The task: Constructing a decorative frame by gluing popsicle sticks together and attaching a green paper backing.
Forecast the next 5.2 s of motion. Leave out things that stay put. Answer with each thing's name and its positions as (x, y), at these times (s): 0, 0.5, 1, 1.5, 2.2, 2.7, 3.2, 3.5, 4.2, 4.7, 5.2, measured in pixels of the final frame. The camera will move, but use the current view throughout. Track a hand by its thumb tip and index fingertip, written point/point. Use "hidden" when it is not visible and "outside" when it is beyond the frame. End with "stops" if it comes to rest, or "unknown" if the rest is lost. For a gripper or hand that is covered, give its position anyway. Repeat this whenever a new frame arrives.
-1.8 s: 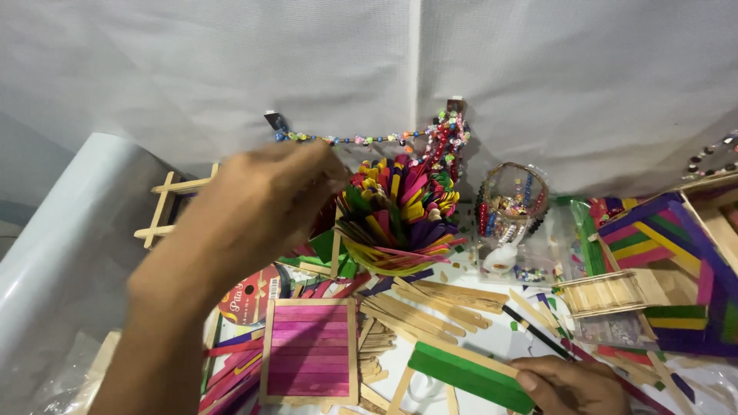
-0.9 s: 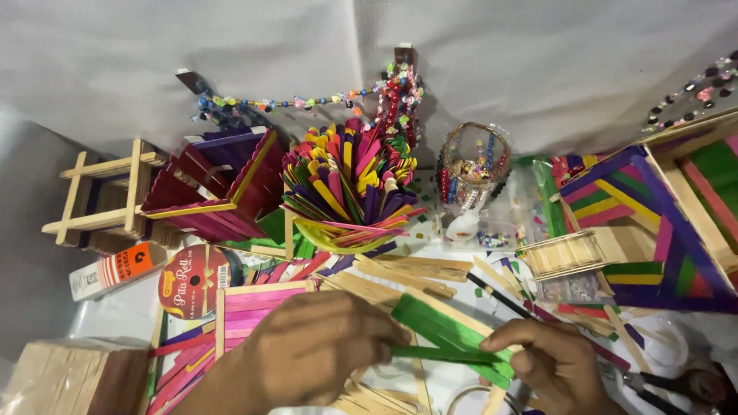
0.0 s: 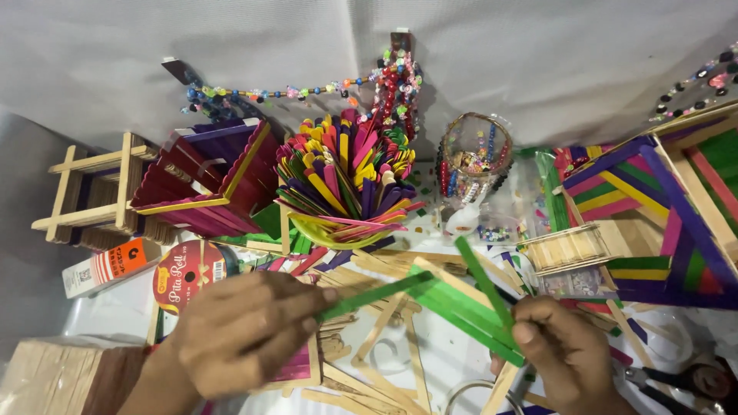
square popsicle-stick frame with green slats: (444, 344) (445, 352) (443, 354) (436, 341) (436, 329) (438, 326) (443, 324) (442, 320) (439, 325) stops
green popsicle stick: (487, 288) (491, 289) (482, 302) (538, 249) (440, 317) (442, 315) (447, 318) (450, 312) (440, 317) stops
green popsicle stick: (374, 296) (368, 292) (371, 308) (357, 337) stops
left hand: (312, 329)/(298, 335) (310, 274)/(303, 255) (382, 308)/(389, 282) (391, 296)/(394, 292) (374, 282)/(391, 250) (380, 305)/(389, 246) (398, 325)/(393, 251) (400, 322)/(394, 248) (404, 328)/(395, 255) stops
right hand: (519, 327)/(512, 336) (528, 326)/(526, 344) (519, 335)/(517, 354) (553, 306)/(542, 309) (498, 334)/(499, 325) (495, 330)/(497, 321) (505, 324)/(503, 315) (506, 321)/(505, 316) (497, 327)/(497, 321) stops

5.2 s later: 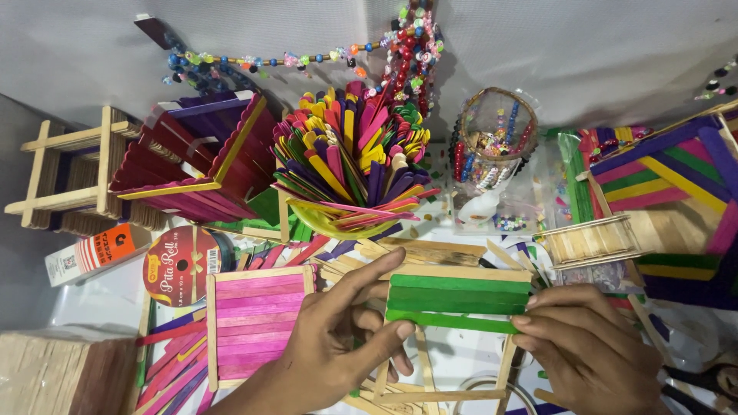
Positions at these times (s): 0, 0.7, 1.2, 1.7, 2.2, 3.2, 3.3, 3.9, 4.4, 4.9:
square popsicle-stick frame with green slats: (451, 331) (454, 337) (453, 336) (452, 333) (454, 335) (466, 335) (467, 337) (431, 353) (381, 344) (380, 317)
green popsicle stick: (452, 322) (451, 327) (451, 323) (453, 319) (457, 322) (467, 322) (469, 324) (433, 336) (385, 323) (377, 284)
green popsicle stick: (359, 341) (359, 341) (359, 341) (359, 341) (359, 341) (359, 341) (359, 341) (350, 356) (342, 369) (383, 357)
left hand: (408, 331)/(400, 254) (408, 331)/(396, 256) (409, 333)/(393, 260) (407, 330)/(389, 258) (412, 330)/(394, 260) (406, 322)/(399, 259) (406, 323)/(402, 258) (374, 325)/(390, 288) (308, 322)/(295, 266) (279, 309)/(270, 244)
right hand: (514, 331)/(515, 324) (523, 339)/(520, 317) (519, 324)/(523, 312) (522, 320)/(532, 318) (530, 326)/(547, 306) (540, 307)/(541, 315) (539, 306)/(539, 321) (554, 322)/(534, 325) (375, 319)/(326, 300) (568, 312)/(558, 334)

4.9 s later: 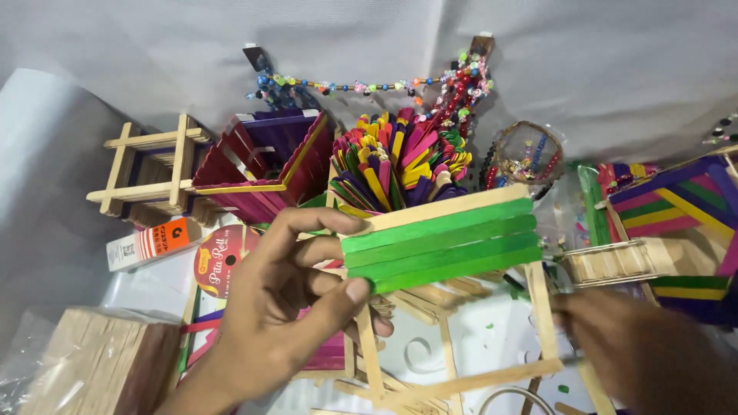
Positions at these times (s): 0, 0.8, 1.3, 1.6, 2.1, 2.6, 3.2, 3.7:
square popsicle-stick frame with green slats: (450, 296) (501, 323) (485, 324) (487, 323) (487, 324) stops
green popsicle stick: (447, 270) (503, 305) (489, 307) (493, 306) (495, 309) (496, 309) (494, 313) (491, 313)
green popsicle stick: (431, 345) (492, 332) (483, 319) stops
left hand: (366, 285)/(357, 232) (438, 306)/(441, 294) (432, 300)/(448, 296) (433, 308)/(458, 293) (432, 306)/(458, 293) (432, 306)/(455, 291) (433, 310)/(454, 293) (428, 309)/(443, 291)
right hand: (588, 327)/(578, 348) (545, 366)/(527, 347) (522, 353)/(511, 338) (519, 345)/(512, 333) (520, 355)/(507, 334) (520, 358)/(508, 333) (510, 356)/(505, 338) (512, 364)/(512, 348)

